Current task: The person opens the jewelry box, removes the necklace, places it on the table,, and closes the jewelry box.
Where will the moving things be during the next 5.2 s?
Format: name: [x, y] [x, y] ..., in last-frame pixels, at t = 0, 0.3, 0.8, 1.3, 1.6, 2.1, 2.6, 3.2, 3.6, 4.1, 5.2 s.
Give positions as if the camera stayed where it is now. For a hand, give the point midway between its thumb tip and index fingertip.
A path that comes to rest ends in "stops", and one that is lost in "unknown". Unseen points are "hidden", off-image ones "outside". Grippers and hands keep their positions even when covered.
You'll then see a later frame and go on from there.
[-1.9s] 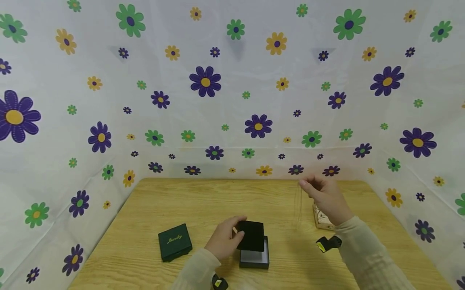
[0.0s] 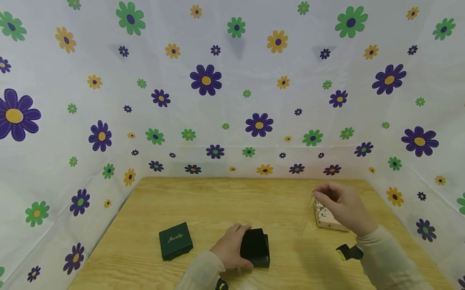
thin chain necklace: [307, 216] [313, 225] [308, 229] [303, 224] [302, 223] [299, 222] [299, 222] [300, 224] [301, 224] [298, 221] [298, 221]
right hand: [302, 191] [308, 197] [304, 200] [297, 194] [295, 192] [289, 192] [287, 190] [286, 194] [283, 193] [280, 188] [260, 232]

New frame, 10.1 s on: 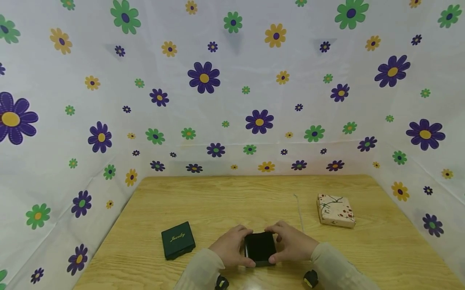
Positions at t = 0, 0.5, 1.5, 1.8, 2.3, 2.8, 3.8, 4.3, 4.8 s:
green jewelry box lid with gold lettering: [178, 239] [178, 239] [178, 239] [178, 239] [178, 239] [183, 238] [206, 237] [233, 243] [246, 244]
green jewelry box base: [261, 260] [261, 260] [261, 260] [261, 260] [261, 260] [261, 260] [261, 260] [258, 254] [263, 250]
left hand: [246, 239] [247, 240] [247, 239] [246, 238] [211, 226] [175, 235] [197, 232] [223, 237] [234, 237]

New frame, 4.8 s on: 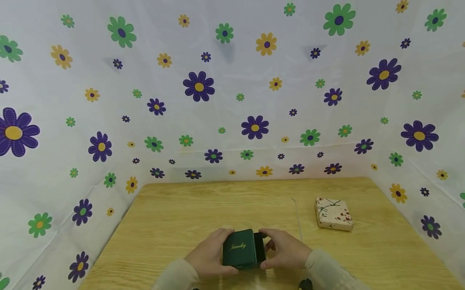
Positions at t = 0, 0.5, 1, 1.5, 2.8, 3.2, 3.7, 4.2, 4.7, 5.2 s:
green jewelry box lid with gold lettering: [239, 248] [244, 248] [248, 249] [247, 249] [251, 250] [251, 249] [253, 231] [259, 217] [266, 206] [272, 202]
green jewelry box base: [260, 255] [262, 254] [265, 257] hidden hidden hidden [256, 247] [261, 232] [268, 220] [274, 215]
left hand: [231, 242] [236, 242] [239, 242] [239, 242] [242, 245] [241, 242] [239, 224] [242, 213] [248, 204] [254, 199]
right hand: [250, 239] [250, 239] [249, 242] [249, 238] [251, 241] [249, 238] [252, 223] [257, 210] [265, 200] [270, 197]

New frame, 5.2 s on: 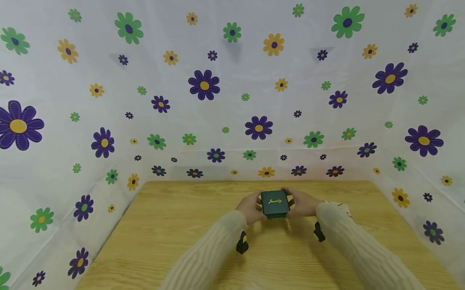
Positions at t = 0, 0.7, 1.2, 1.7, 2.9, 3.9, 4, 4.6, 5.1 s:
cream floral gift box: [344, 209] [344, 209] [344, 209] [344, 209] [344, 209] [344, 209] [330, 220] [334, 220] [336, 221]
left hand: [256, 200] [262, 200] [262, 201] [264, 201] [236, 204] [248, 225] [248, 227] stops
right hand: [273, 198] [278, 199] [278, 200] [278, 200] [290, 197] [329, 211] stops

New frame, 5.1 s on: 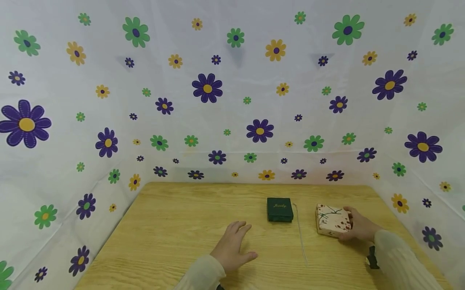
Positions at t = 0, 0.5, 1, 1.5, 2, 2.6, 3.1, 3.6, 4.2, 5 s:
cream floral gift box: [334, 221] [332, 223] [325, 225] [307, 229] [281, 240] [257, 249] [253, 247] [251, 246] [247, 244] [249, 242]
left hand: [246, 231] [244, 232] [240, 232] [239, 234] [242, 239] [240, 242] [238, 244] stops
right hand: [326, 217] [328, 219] [324, 221] [308, 223] [283, 231] [260, 238] [255, 241] stops

